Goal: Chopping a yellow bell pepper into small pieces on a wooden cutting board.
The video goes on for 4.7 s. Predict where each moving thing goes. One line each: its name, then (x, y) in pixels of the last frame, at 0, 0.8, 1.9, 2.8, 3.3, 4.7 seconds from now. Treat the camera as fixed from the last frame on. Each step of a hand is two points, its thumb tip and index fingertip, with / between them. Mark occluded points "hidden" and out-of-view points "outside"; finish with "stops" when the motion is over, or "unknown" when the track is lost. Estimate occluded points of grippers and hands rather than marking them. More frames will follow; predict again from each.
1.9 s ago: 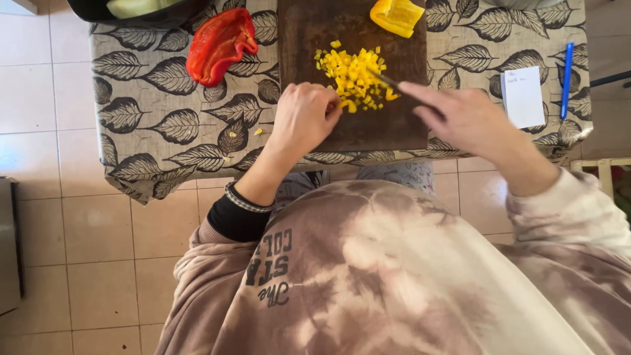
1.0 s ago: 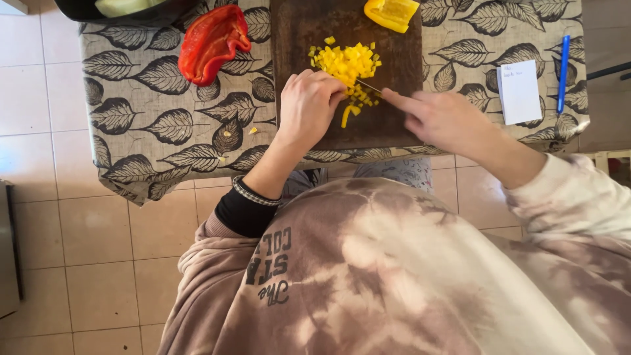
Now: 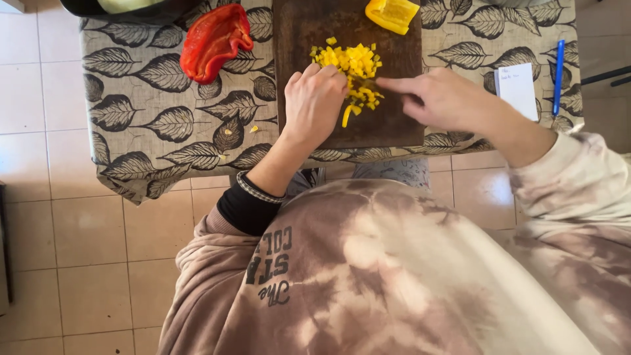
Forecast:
kitchen knife: (376, 81) (364, 96) (352, 101) (367, 115) (362, 116) hidden
left hand: (340, 90)/(337, 91) (348, 91)/(340, 97) (340, 100)/(333, 103) (347, 117)/(336, 119) (352, 122)/(343, 123) (322, 65)/(333, 59)
right hand: (408, 104)/(377, 82) (388, 130)/(368, 94) (385, 128)/(357, 99) (395, 153)/(371, 114) (394, 149)/(366, 115) (388, 83)/(359, 52)

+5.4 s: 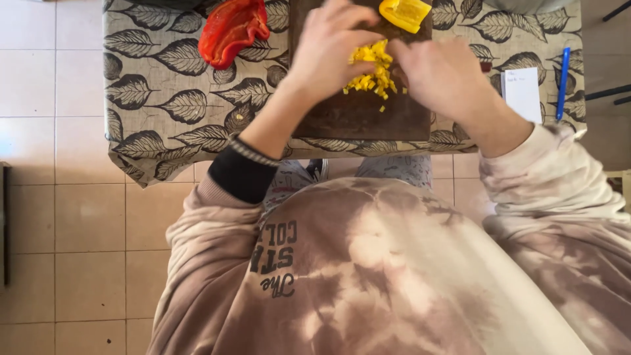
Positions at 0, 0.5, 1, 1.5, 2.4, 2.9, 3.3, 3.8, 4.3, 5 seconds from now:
kitchen knife: hidden (409, 103) (383, 45) (358, 53) (406, 74) (435, 87) (381, 68) (406, 71) (423, 86) (361, 75)
large yellow bell pepper piece: (405, 13) (405, 13) (405, 13) (405, 13) (405, 13) (405, 13) (405, 13) (399, 9) (363, 2) (339, 80)
pile of diced yellow pepper: (372, 68) (372, 68) (372, 68) (372, 68) (372, 68) (372, 68) (365, 45) (359, 48) stops
left hand: (374, 61)/(375, 34) (342, 31)/(328, 6) (333, 46)/(330, 41) (335, 47)/(331, 49) (353, 28)/(375, 11) (373, 31)/(372, 22) (359, 4)/outside outside outside (335, 111)/(346, 82)
right hand: (402, 68)/(405, 55) (424, 111)/(420, 101) (397, 73)/(390, 41) (381, 70)/(356, 47) (406, 74)/(413, 45) (444, 98)/(451, 89) (385, 78)/(391, 65) (417, 80)/(421, 65) (437, 95)/(437, 79) (389, 101)/(364, 69)

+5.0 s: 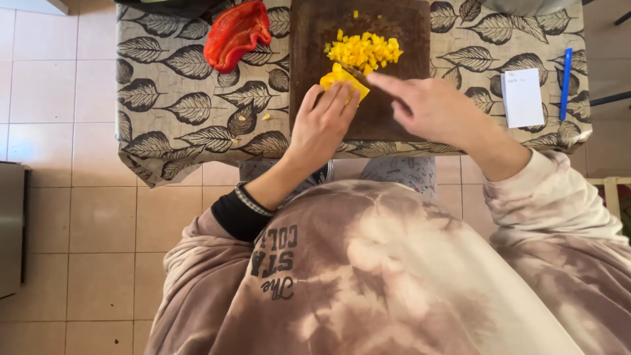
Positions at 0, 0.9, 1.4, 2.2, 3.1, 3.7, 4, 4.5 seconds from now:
kitchen knife: (367, 81) (372, 87) (358, 78) (354, 78) (344, 83) (344, 83) (381, 102) (348, 87)
right hand: (394, 107)/(370, 75) (400, 109)/(375, 89) (385, 96)/(362, 77) (384, 98)/(358, 81) (375, 105)/(349, 83) (376, 104)/(351, 82) (415, 126)/(385, 103) (381, 108)/(351, 90)

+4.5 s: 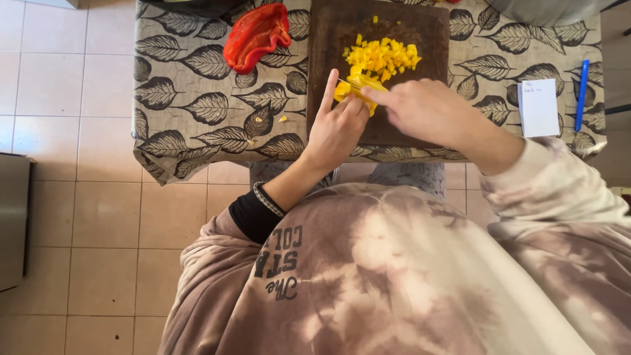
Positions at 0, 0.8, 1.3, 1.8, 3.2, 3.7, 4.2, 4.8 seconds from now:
kitchen knife: (360, 90) (360, 92) (392, 102) (350, 93) (379, 110) (355, 97) (417, 120) (420, 113)
left hand: (355, 114)/(361, 102) (353, 111)/(360, 110) (345, 112)/(354, 107) (346, 111)/(353, 105) (339, 107)/(349, 108) (344, 107)/(348, 109) (343, 95)/(348, 99) (356, 114)/(366, 87)
right hand: (393, 112)/(363, 92) (395, 117)/(364, 92) (428, 134)/(399, 104) (380, 123)/(357, 93) (411, 135)/(383, 108) (379, 119)/(351, 98) (448, 144)/(423, 125) (437, 145)/(426, 113)

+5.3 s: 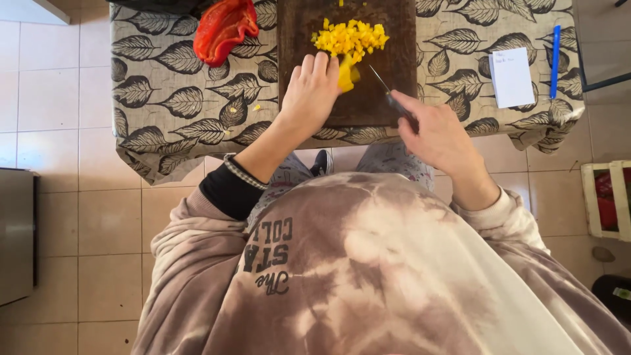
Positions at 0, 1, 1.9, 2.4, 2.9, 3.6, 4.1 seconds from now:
kitchen knife: (388, 92) (373, 80) (385, 80) (389, 79) (382, 108) (378, 104) (361, 80)
large yellow bell pepper piece: (343, 75) (346, 73) (344, 80) (333, 86) (334, 87) (331, 79) (340, 75)
left hand: (338, 92)/(333, 59) (354, 91)/(338, 66) (330, 100)/(336, 94) (329, 84)/(331, 74) (339, 113)/(328, 67) (336, 82)/(325, 62) (342, 88)/(336, 74)
right hand: (402, 121)/(393, 92) (387, 109)/(378, 80) (398, 112)/(390, 80) (401, 113)/(393, 81) (396, 134)/(388, 106) (396, 139)/(384, 105) (378, 109)/(366, 77)

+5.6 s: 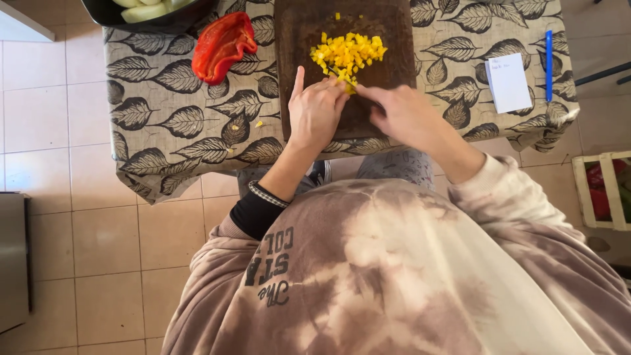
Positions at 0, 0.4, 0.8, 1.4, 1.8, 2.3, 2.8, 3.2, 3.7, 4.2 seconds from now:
kitchen knife: (355, 88) (357, 90) (370, 108) (386, 99) (379, 111) (367, 102) (380, 105) (367, 105) (379, 110) (355, 105)
large yellow bell pepper piece: (343, 87) (346, 84) (341, 90) (333, 93) (336, 92) (338, 91) (336, 93) (335, 95) stops
left hand: (345, 95)/(344, 88) (345, 93)/(343, 90) (346, 97)/(340, 82) (341, 100)/(331, 89) (342, 97)/(335, 81) (343, 98)/(337, 94) (345, 96)/(337, 92) (344, 97)/(336, 94) (345, 113)/(331, 89) (337, 106)/(332, 95)
right hand: (373, 112)/(360, 88) (375, 113)/(360, 89) (392, 135)/(377, 113) (404, 126)/(396, 100) (395, 136)/(387, 113) (385, 128)/(373, 104) (400, 133)/(388, 109) (386, 132)/(372, 108) (399, 134)/(389, 110) (374, 135)/(363, 109)

